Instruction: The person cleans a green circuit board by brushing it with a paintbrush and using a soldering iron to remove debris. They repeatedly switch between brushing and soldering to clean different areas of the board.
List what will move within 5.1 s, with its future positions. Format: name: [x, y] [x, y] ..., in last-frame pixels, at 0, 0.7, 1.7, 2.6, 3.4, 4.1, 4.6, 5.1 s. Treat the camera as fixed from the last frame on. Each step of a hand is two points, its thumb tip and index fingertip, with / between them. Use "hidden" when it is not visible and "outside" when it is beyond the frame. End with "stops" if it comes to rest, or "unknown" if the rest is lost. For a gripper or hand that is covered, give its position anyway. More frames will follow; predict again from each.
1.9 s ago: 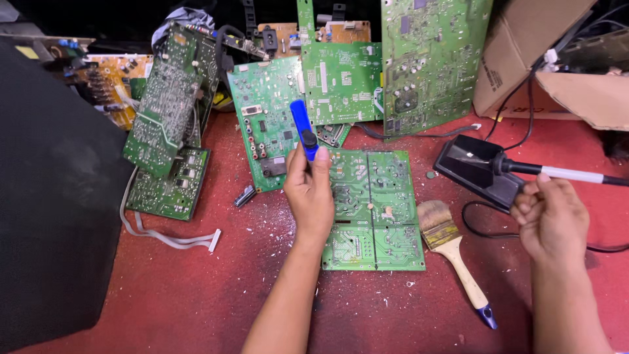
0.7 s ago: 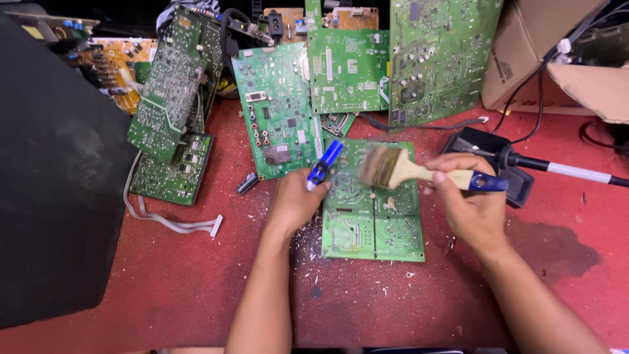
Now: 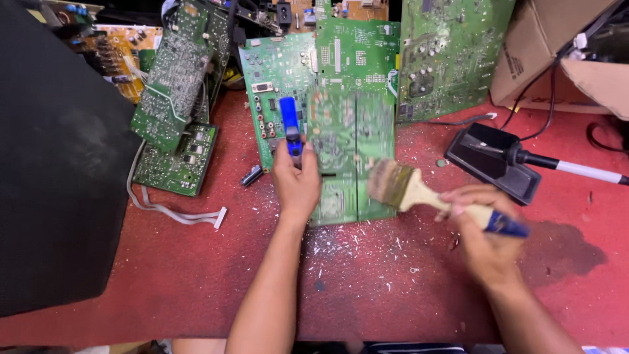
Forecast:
green circuit board with black lines: [353, 157] [341, 123] [339, 120] [336, 126] [339, 118] [340, 122] [340, 134] [363, 143]
wooden paintbrush with blue tip: [437, 201] [429, 120] [408, 160] [406, 133] [400, 209] [403, 126] [429, 174] [444, 227]
blue desoldering pump: [294, 145] [292, 158] [291, 152] [283, 139] [283, 137] [286, 137] [271, 136] [295, 137]
left hand: [309, 148]/[308, 143] [303, 153]/[295, 145] [301, 149]/[293, 140] [298, 140]/[294, 130] [298, 139]/[295, 130] [303, 141]/[301, 133] [293, 144]/[289, 131] [318, 146]/[314, 137]
right hand: [453, 207]/[456, 204] [454, 158]/[453, 152] [429, 181]/[426, 179] [432, 169]/[422, 162] [430, 213]/[414, 215] [417, 175]/[413, 166] [449, 196]/[440, 196] [484, 240]/[461, 239]

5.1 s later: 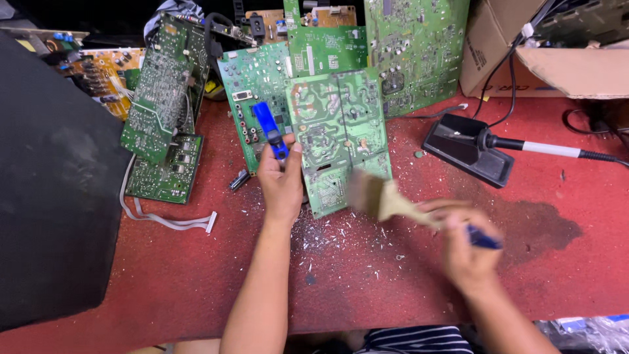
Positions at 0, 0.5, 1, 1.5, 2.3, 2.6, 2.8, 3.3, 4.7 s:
green circuit board with black lines: [339, 141] [354, 163] [352, 170] [364, 182] [363, 181] [363, 181] [364, 179] [338, 146] [341, 145]
wooden paintbrush with blue tip: [415, 209] [428, 218] [441, 192] [416, 139] [442, 199] [449, 208] [468, 204] [427, 193] [444, 184]
blue desoldering pump: [275, 141] [295, 147] [292, 159] [303, 161] [306, 162] [307, 161] [305, 158] [282, 145] [282, 143]
left hand: [298, 147]/[293, 139] [314, 154]/[312, 146] [311, 163]/[305, 156] [318, 173]/[313, 168] [318, 177]/[314, 173] [317, 179]/[313, 174] [319, 174]/[316, 168] [298, 153]/[294, 147] [299, 152]/[295, 144]
right hand: [452, 219]/[434, 220] [462, 214]/[447, 222] [470, 178]/[457, 190] [436, 122]/[425, 133] [470, 177]/[456, 189] [483, 190]/[464, 201] [506, 195]/[496, 200] [446, 187]/[440, 200] [476, 185]/[463, 190]

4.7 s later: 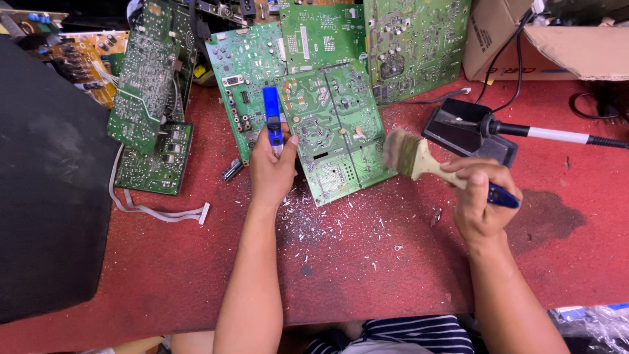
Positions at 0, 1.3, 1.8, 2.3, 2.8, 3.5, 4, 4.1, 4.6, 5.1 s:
green circuit board with black lines: [337, 132] [333, 132] [336, 131] [341, 130] [355, 167] [357, 169] [358, 166] [357, 165] [363, 161] [363, 163]
wooden paintbrush with blue tip: [444, 172] [445, 175] [433, 173] [445, 173] [459, 198] [461, 191] [461, 190] [471, 186] [509, 180] [488, 167]
blue desoldering pump: [275, 130] [276, 133] [286, 135] [283, 136] [304, 153] [283, 132] [343, 171] stops
left hand: [294, 139]/[289, 131] [296, 139]/[290, 128] [307, 147]/[299, 147] [306, 145]/[301, 139] [319, 169]/[316, 164] [308, 147]/[304, 130] [360, 242]/[346, 157] [356, 236]/[343, 155] [364, 228]/[346, 154] [364, 229]/[347, 156]
right hand: [479, 173]/[464, 178] [499, 163]/[477, 171] [479, 166]/[457, 171] [505, 165]/[481, 172] [516, 179]/[483, 194] [528, 172]/[491, 182] [528, 171]/[494, 182] [540, 173]/[504, 183] [559, 148]/[568, 159] [529, 155]/[535, 165]

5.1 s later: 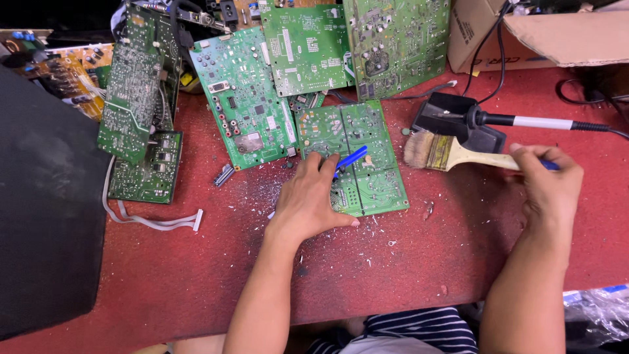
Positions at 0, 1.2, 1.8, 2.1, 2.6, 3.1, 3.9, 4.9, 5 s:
wooden paintbrush with blue tip: [477, 157] [459, 166] stops
soldering iron: [529, 122] [483, 149] [472, 164] [472, 164] [473, 166] [474, 167] [472, 173] [455, 175] [454, 175]
blue desoldering pump: [336, 168] [268, 129] [303, 145] [306, 145] [311, 146] [312, 145] [315, 148] [311, 152] [310, 152]
left hand: [356, 226]/[336, 155] [267, 120]/[273, 100] [294, 145]/[319, 132] [298, 148]/[323, 134] [303, 148]/[324, 135] [309, 149]/[328, 136] [313, 152]/[331, 139] [313, 154]/[327, 145] [312, 155]/[326, 146]
right hand: [516, 144]/[522, 153] [467, 142]/[471, 144] [460, 158]/[456, 161] [458, 159]/[455, 162] [459, 161]/[455, 166] [459, 162]/[456, 166] [454, 167]/[453, 172] [428, 170]/[433, 174] [428, 171]/[432, 175]

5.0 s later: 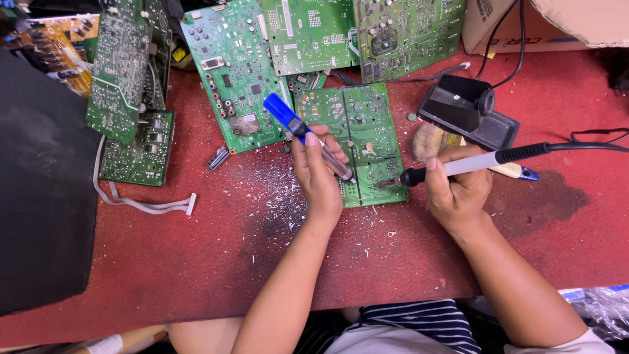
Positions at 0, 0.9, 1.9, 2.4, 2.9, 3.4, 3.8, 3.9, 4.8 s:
soldering iron: [462, 165] [464, 161] [467, 175] [466, 180] [466, 182] [466, 180] [466, 181] [466, 182] [471, 176]
blue desoldering pump: [308, 137] [303, 139] [305, 145] [309, 145] [311, 148] [313, 148] [314, 149] [314, 149] [321, 151]
left hand: [309, 140]/[325, 130] [304, 134]/[304, 116] [310, 136]/[310, 117] [313, 139]/[313, 121] [318, 142]/[317, 123] [321, 145]/[319, 126] [321, 145]/[321, 126] [320, 144]/[320, 126] [329, 150]/[330, 129]

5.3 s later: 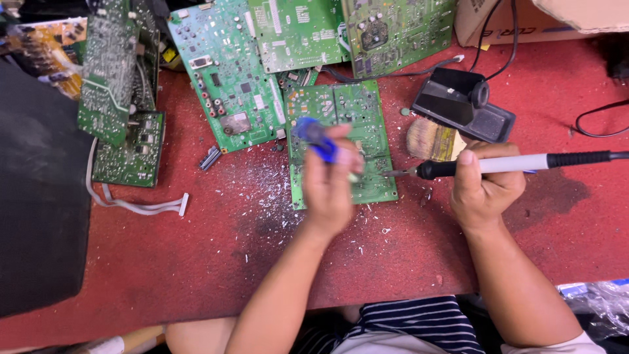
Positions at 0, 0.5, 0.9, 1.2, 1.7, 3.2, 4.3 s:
green circuit board with black lines: [341, 144] [341, 144] [341, 144] [345, 147] [350, 147] [322, 114] [318, 110]
wooden paintbrush with blue tip: [461, 149] [461, 149] [461, 149] [461, 149] [461, 149] [467, 151] [416, 173]
soldering iron: [496, 165] [485, 155] [487, 155] [488, 158] [500, 147] [542, 93] [542, 93]
blue desoldering pump: [325, 148] [220, 156] [219, 151] [270, 129] [274, 133] [269, 127] [259, 129]
left hand: [345, 154]/[350, 133] [186, 146]/[230, 138] [204, 140]/[213, 123] [276, 133]/[288, 122] [296, 126]/[282, 135] [286, 128]/[279, 126] [277, 128]/[272, 126]
right hand: [469, 152]/[468, 164] [459, 146]/[455, 156] [460, 145]/[456, 156] [458, 148]/[457, 157] [475, 135]/[475, 142] [471, 166]/[479, 150] [431, 190]/[432, 172]

